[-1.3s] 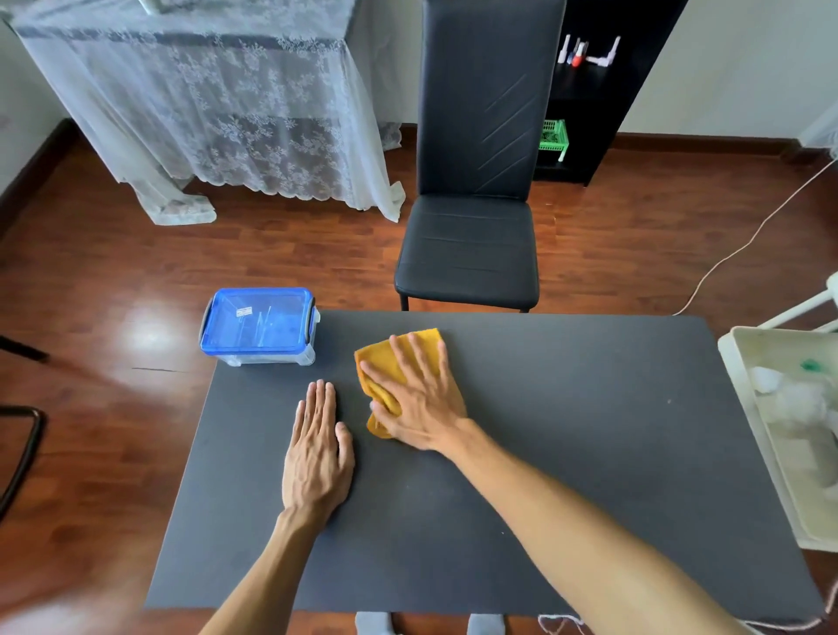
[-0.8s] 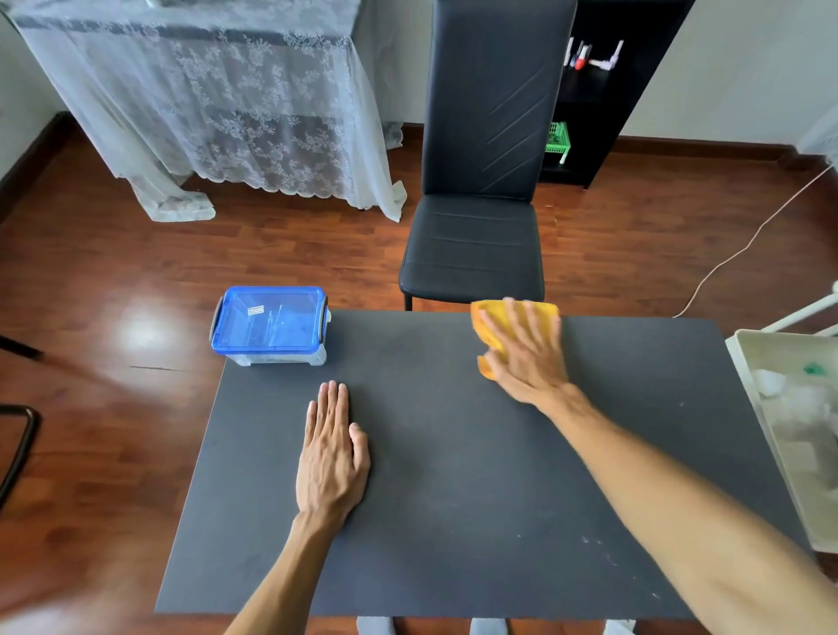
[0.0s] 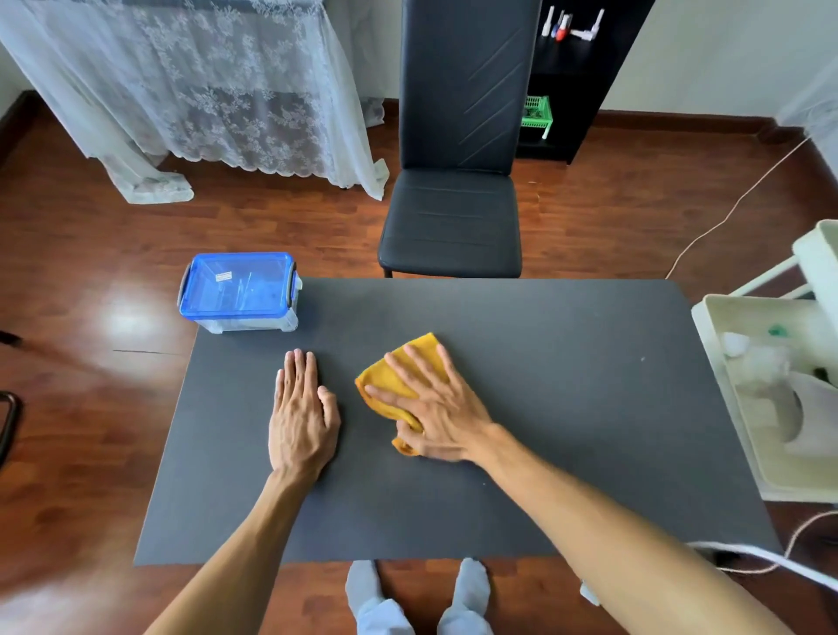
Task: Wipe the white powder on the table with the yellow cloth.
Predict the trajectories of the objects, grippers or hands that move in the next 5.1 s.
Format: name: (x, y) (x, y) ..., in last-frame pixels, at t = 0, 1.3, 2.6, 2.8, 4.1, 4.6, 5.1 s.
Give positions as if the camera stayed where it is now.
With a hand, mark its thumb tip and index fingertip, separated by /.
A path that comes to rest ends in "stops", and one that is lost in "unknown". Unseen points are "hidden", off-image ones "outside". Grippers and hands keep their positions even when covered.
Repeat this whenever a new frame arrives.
yellow cloth: (406, 390) (668, 483) (574, 299) (478, 352) (441, 389) (357, 387) (344, 421)
left hand: (320, 389)/(305, 356) (516, 422)/(505, 386) (461, 355)/(450, 324) (438, 362)/(426, 331) (300, 385)/(298, 353) (257, 390)/(252, 359) (254, 403)/(248, 370)
right hand: (405, 423)/(375, 384) (659, 514)/(631, 466) (553, 304)/(546, 274) (463, 368)/(446, 332) (424, 401)/(399, 369) (338, 413)/(313, 375) (316, 445)/(296, 401)

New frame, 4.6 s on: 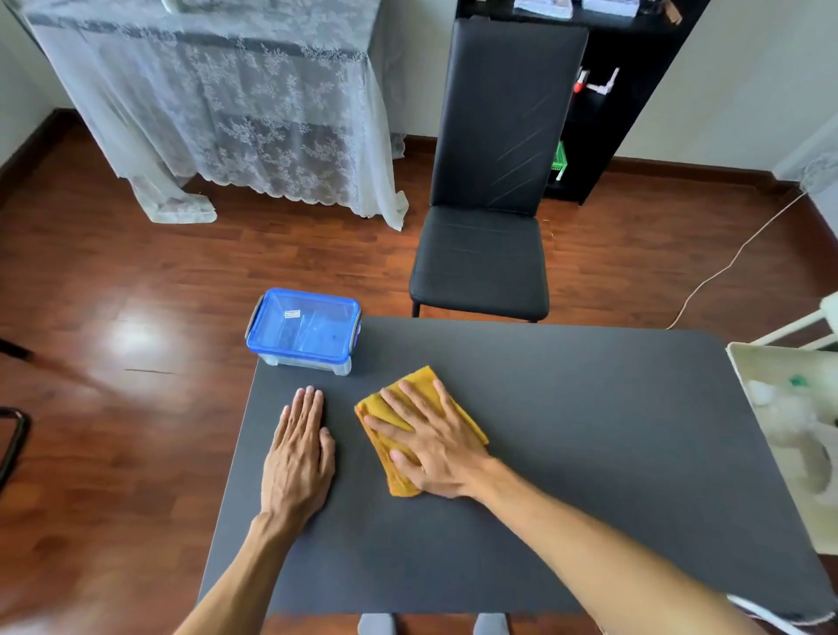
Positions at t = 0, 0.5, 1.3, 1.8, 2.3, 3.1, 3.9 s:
yellow cloth: (416, 429) (406, 464) (592, 496) (635, 525) (593, 479) (570, 428) (276, 574)
left hand: (323, 430)/(313, 397) (321, 444)/(310, 408) (378, 490)/(363, 449) (481, 491)/(461, 451) (569, 436)/(552, 399) (528, 426)/(533, 424) (209, 542)/(211, 527)
right hand: (398, 455)/(374, 415) (377, 488)/(358, 442) (559, 507)/(549, 460) (595, 532)/(590, 483) (610, 437)/(603, 399) (602, 393)/(593, 388) (313, 502)/(314, 498)

